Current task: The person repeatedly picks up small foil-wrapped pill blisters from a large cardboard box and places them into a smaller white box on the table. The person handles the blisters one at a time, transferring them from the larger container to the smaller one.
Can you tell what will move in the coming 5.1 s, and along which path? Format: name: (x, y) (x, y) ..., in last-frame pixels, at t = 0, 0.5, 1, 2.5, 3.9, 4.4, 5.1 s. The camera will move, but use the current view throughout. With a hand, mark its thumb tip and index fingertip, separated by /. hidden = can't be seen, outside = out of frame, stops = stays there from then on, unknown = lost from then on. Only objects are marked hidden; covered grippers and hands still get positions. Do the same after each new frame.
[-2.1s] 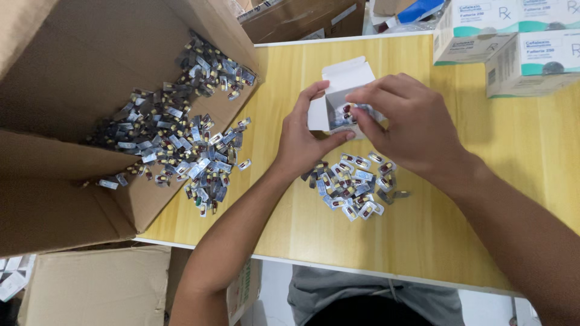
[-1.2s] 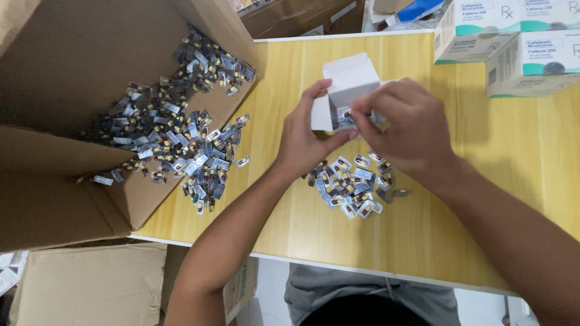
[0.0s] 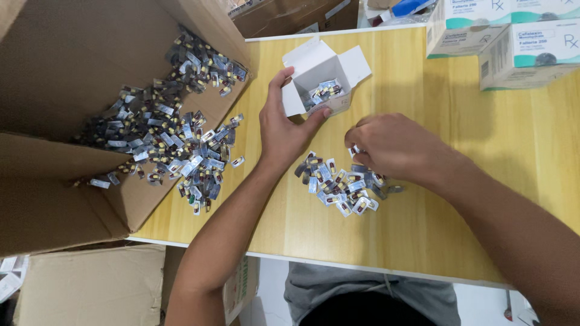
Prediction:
small white medicine box: (322, 83) (334, 93) (334, 92) (315, 81) (327, 92) (314, 81) (289, 74)
foil capsule blister: (395, 188) (395, 188) (395, 188) (395, 188) (395, 188) (395, 188) (414, 205)
left hand: (329, 112)/(292, 69) (341, 126)/(311, 75) (339, 127)/(309, 75) (324, 109)/(283, 67) (331, 120)/(300, 74) (322, 110)/(284, 67) (299, 96)/(257, 64)
right hand: (357, 160)/(359, 153) (361, 108)/(352, 98) (353, 121)/(353, 110) (371, 163)/(374, 161) (359, 118)/(356, 109) (360, 157)/(358, 153) (417, 203)/(404, 170)

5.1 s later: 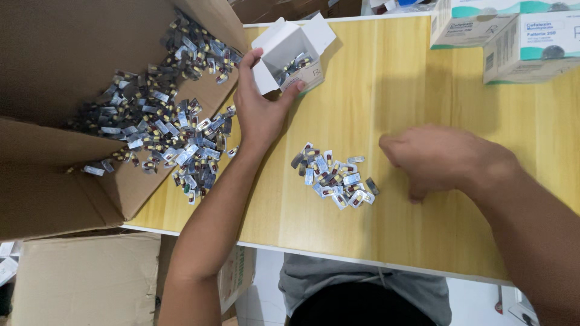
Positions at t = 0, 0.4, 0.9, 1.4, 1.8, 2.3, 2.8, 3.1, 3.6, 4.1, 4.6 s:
small white medicine box: (292, 61) (299, 61) (306, 65) (340, 102) (291, 58) (344, 101) (295, 58) (340, 99) (295, 61) (318, 72) (335, 90)
foil capsule blister: (416, 199) (400, 176) (375, 140) hidden hidden hidden hidden hidden hidden hidden hidden
foil capsule blister: (372, 186) (372, 186) (372, 186) (372, 186) (370, 183) (351, 99) hidden hidden hidden hidden hidden
left hand: (301, 84)/(259, 49) (310, 87)/(267, 50) (313, 93)/(277, 55) (339, 137)/(317, 82) (301, 83)/(258, 46) (342, 138)/(320, 79) (304, 87)/(262, 48) (340, 135)/(319, 78) (304, 89)/(263, 51) (322, 101)/(287, 57) (335, 125)/(307, 72)
right hand: (419, 197)/(407, 163) (398, 163)/(394, 156) (354, 153)/(355, 145) (351, 110)/(352, 104) (373, 195)/(369, 171) (351, 100)/(358, 93) (353, 170)/(358, 164) (352, 102)/(358, 96) (355, 179)/(360, 170) (345, 174)/(350, 161) (343, 128)/(346, 121)

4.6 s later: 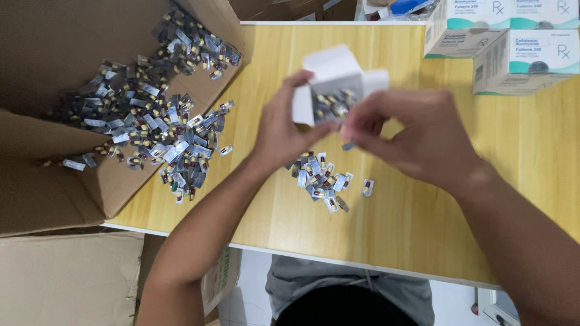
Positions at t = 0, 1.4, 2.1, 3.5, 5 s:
small white medicine box: (336, 92) (319, 80) (303, 65) (320, 75) (320, 77)
foil capsule blister: (368, 187) (368, 187) (368, 176) hidden hidden
left hand: (334, 127)/(309, 73) (325, 108)/(291, 61) (310, 93)/(272, 54) (322, 109)/(295, 46) (313, 106)/(301, 56)
right hand: (347, 130)/(350, 123) (348, 170)/(351, 167) (375, 181)/(362, 172) (339, 105)/(334, 72) (342, 109)/(342, 105)

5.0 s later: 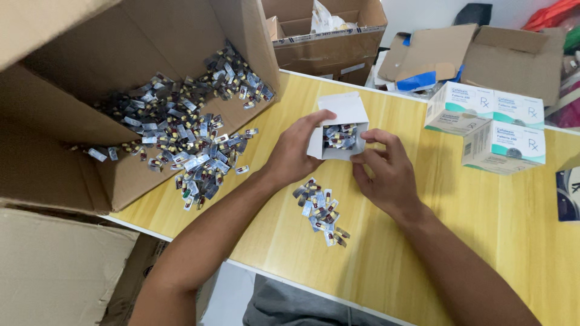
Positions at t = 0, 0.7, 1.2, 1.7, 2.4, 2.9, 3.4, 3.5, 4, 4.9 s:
small white medicine box: (343, 132) (325, 108) (326, 116) (347, 140) (345, 138) (320, 114) (356, 161) (355, 162) (331, 123) (334, 127)
foil capsule blister: hidden hidden hidden (339, 209) (373, 158) hidden hidden hidden hidden hidden
foil capsule blister: hidden hidden hidden (335, 211) (335, 211) (335, 211) (335, 211) (335, 211) (335, 211) (331, 195)
left hand: (331, 154)/(331, 113) (320, 132)/(303, 97) (328, 142)/(303, 99) (340, 167)/(329, 121) (339, 167)/(329, 118) (323, 138)/(300, 98) (343, 190)/(344, 140) (344, 189)/(345, 140) (333, 150)/(312, 107) (333, 154)/(314, 110)
right hand: (355, 161)/(357, 158) (366, 156)/(383, 138) (328, 235)/(326, 215) (353, 215)/(354, 204) (366, 159)/(379, 153) (339, 223)/(342, 211) (366, 161)/(378, 159) (369, 155)/(382, 156) (340, 219)/(342, 206) (332, 205)/(330, 193)

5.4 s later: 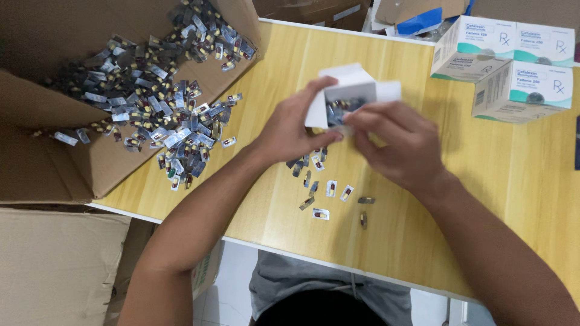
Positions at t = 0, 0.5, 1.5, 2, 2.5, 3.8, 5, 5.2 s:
small white medicine box: (350, 101) (330, 75) (338, 80) (333, 78) (348, 96) (320, 70) (346, 93) (334, 77)
foil capsule blister: (363, 220) (363, 220) (363, 220) (363, 220) (363, 220) (363, 220) (355, 192) (349, 184)
foil capsule blister: (318, 163) (318, 163) (318, 163) (316, 161) (350, 126) hidden hidden hidden
left hand: (340, 136)/(335, 79) (331, 108)/(306, 54) (338, 113)/(315, 60) (336, 108)/(310, 57) (341, 127)/(331, 72) (323, 98)/(294, 51) (344, 124)/(322, 71) (331, 110)/(305, 58)
right hand: (358, 127)/(354, 119) (328, 161)/(320, 150) (331, 148)/(331, 140) (321, 168)/(317, 157) (352, 133)/(361, 124) (346, 199)/(345, 191) (358, 202)/(358, 181) (355, 188)/(356, 177)

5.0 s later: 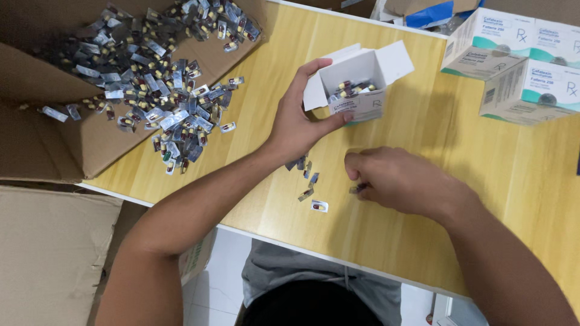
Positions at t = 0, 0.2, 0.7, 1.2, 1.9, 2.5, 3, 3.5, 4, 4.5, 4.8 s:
small white medicine box: (354, 86) (342, 69) (345, 77) (367, 117) (359, 97) (341, 66) (339, 68) (353, 89) (353, 89) (356, 123) (342, 65)
foil capsule blister: (319, 206) (319, 206) (319, 206) (319, 206) (351, 127) hidden hidden hidden hidden hidden hidden
foil capsule blister: (372, 193) (372, 193) (372, 193) (366, 109) hidden hidden hidden hidden hidden hidden hidden
foil capsule blister: (358, 188) (353, 180) (356, 129) hidden hidden hidden hidden hidden hidden hidden hidden
foil capsule blister: (305, 194) (305, 194) (305, 194) (305, 194) (305, 194) (305, 194) (305, 193) (310, 193) (323, 145) hidden hidden
foil capsule blister: (314, 179) (314, 179) (314, 179) (314, 179) (314, 179) (321, 156) hidden hidden hidden hidden hidden
left hand: (349, 119)/(331, 62) (337, 104)/(314, 47) (339, 108)/(321, 49) (347, 148)/(355, 91) (342, 131)/(344, 74) (337, 100)/(320, 40) (333, 102)/(319, 44) (339, 120)/(337, 60) (337, 117)/(338, 59) (337, 150)/(355, 95) (333, 102)/(323, 45)
right hand: (359, 198)/(360, 177) (358, 184)/(359, 173) (357, 131)/(367, 113) (373, 109)/(382, 103) (356, 123)/(366, 121) (335, 170)/(327, 158) (313, 214)/(307, 194) (309, 203)/(312, 192) (324, 156)/(325, 140) (359, 121)/(366, 115) (321, 154)/(312, 141)

